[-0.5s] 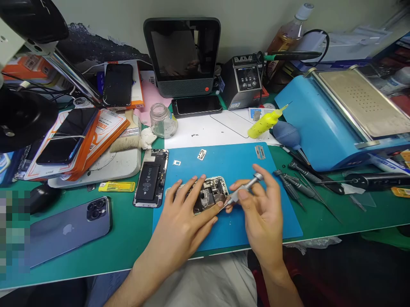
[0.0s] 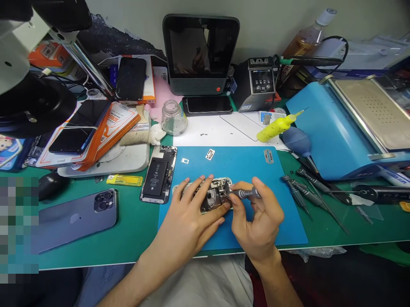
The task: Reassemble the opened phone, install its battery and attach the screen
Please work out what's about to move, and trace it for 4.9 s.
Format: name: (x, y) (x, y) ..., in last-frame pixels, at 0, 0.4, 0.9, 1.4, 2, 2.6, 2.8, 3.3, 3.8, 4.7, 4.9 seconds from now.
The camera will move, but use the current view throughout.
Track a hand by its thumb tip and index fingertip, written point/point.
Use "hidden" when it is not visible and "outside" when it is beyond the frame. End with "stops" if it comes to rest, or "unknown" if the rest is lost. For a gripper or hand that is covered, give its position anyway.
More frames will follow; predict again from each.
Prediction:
silver precision screwdriver: (246, 194) (238, 192) (230, 194) (236, 193) (249, 201) (246, 200) (266, 201) (249, 191) (243, 195) (242, 192) (271, 206)
right hand: (232, 194)/(253, 179) (227, 196)/(244, 179) (238, 195)/(236, 186) (231, 195)/(252, 180) (240, 203)/(263, 178) (239, 201)/(259, 175) (250, 199)/(287, 177) (235, 193)/(255, 175) (247, 195)/(253, 184) (238, 194)/(246, 183) (245, 198)/(281, 186)

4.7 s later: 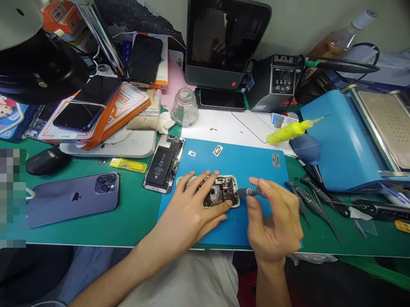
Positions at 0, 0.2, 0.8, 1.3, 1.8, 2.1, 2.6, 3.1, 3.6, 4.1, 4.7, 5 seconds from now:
silver precision screwdriver: (251, 193) (282, 210) (257, 204) (255, 203) (255, 202) (254, 202) (280, 206) (268, 208) (263, 205) (252, 203) (247, 200) (247, 201)
right hand: (244, 193)/(260, 184) (251, 199)/(299, 191) (246, 205)/(279, 184) (244, 204)/(273, 182) (244, 203)/(272, 181) (244, 203)/(273, 181) (258, 200)/(312, 191) (250, 206)/(294, 191) (245, 204)/(284, 186) (235, 198)/(265, 188) (229, 198)/(257, 189) (242, 200)/(265, 196)

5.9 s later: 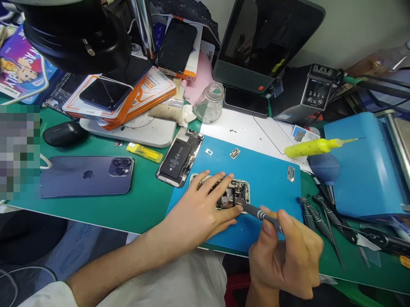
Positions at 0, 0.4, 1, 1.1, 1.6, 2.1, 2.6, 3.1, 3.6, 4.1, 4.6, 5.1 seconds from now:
silver precision screwdriver: (261, 215) (259, 211) (270, 215) (318, 226) (295, 186) (276, 219) stops
right hand: (265, 216)/(284, 213) (265, 214)/(279, 210) (258, 209)/(298, 211) (278, 205)/(341, 210) (288, 185)/(309, 170) (278, 218)/(290, 201) (276, 216)/(292, 197) (274, 215)/(292, 197) (274, 216)/(294, 197) (275, 217)/(299, 199) (273, 216)/(298, 198) (274, 217)/(295, 198)

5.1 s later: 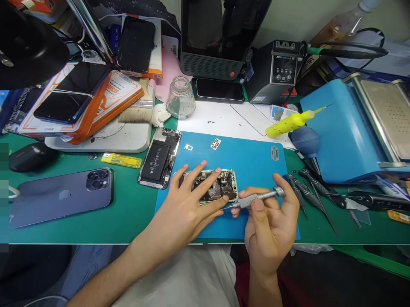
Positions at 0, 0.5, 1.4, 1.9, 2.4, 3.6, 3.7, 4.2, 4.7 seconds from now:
silver precision screwdriver: (258, 198) (273, 202) (255, 194) (248, 196) (250, 195) (263, 164) (267, 166) (266, 193) (257, 193)
right hand: (256, 197)/(274, 175) (267, 199)/(308, 179) (243, 192)/(268, 177) (254, 196)/(262, 186) (254, 192)/(263, 187) (263, 165)/(256, 159) (267, 166)/(261, 158) (268, 187)/(279, 169) (253, 189)/(266, 170)

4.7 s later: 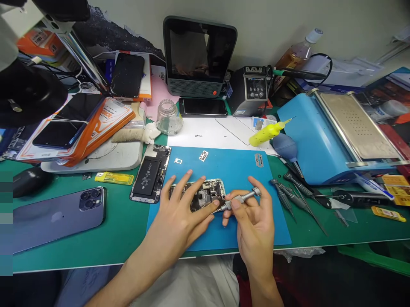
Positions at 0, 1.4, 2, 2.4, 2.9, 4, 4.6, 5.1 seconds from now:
silver precision screwdriver: (240, 200) (241, 200) (263, 208) (255, 204) (246, 209) (263, 176) (262, 184) (262, 184)
small square metal plate: (178, 160) (178, 160) (178, 160) (178, 160) (178, 160) (178, 160) (203, 212) (229, 201)
left hand: (208, 211)/(219, 202) (209, 214)/(218, 202) (209, 212)/(218, 201) (209, 211)/(219, 201) (207, 212)/(219, 201) (176, 165)/(178, 157) (209, 212)/(193, 212) (188, 220)/(180, 191)
right hand: (235, 196)/(248, 177) (236, 196)/(247, 175) (238, 202)/(266, 191) (233, 202)/(258, 188) (243, 209)/(251, 205) (269, 190)/(270, 173) (248, 226)/(245, 214) (233, 206)/(223, 201)

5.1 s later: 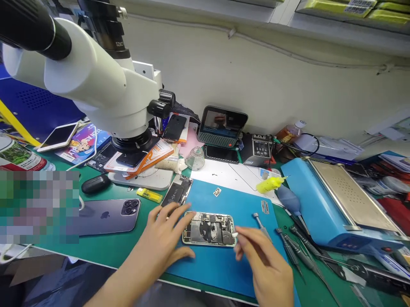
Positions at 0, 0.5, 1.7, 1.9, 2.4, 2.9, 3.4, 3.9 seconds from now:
left hand: (198, 247)/(196, 217) (190, 240)/(191, 240) (192, 239)/(190, 239) (193, 243)/(189, 239) (177, 223)/(177, 221) (219, 198)/(219, 187) (187, 192)/(185, 193) (172, 214)/(166, 198)
right hand: (238, 236)/(230, 230) (203, 209)/(197, 213) (207, 218)/(195, 219) (231, 208)/(225, 195) (266, 228)/(258, 218) (273, 230)/(262, 220) (270, 230)/(260, 219) (263, 228)/(257, 213)

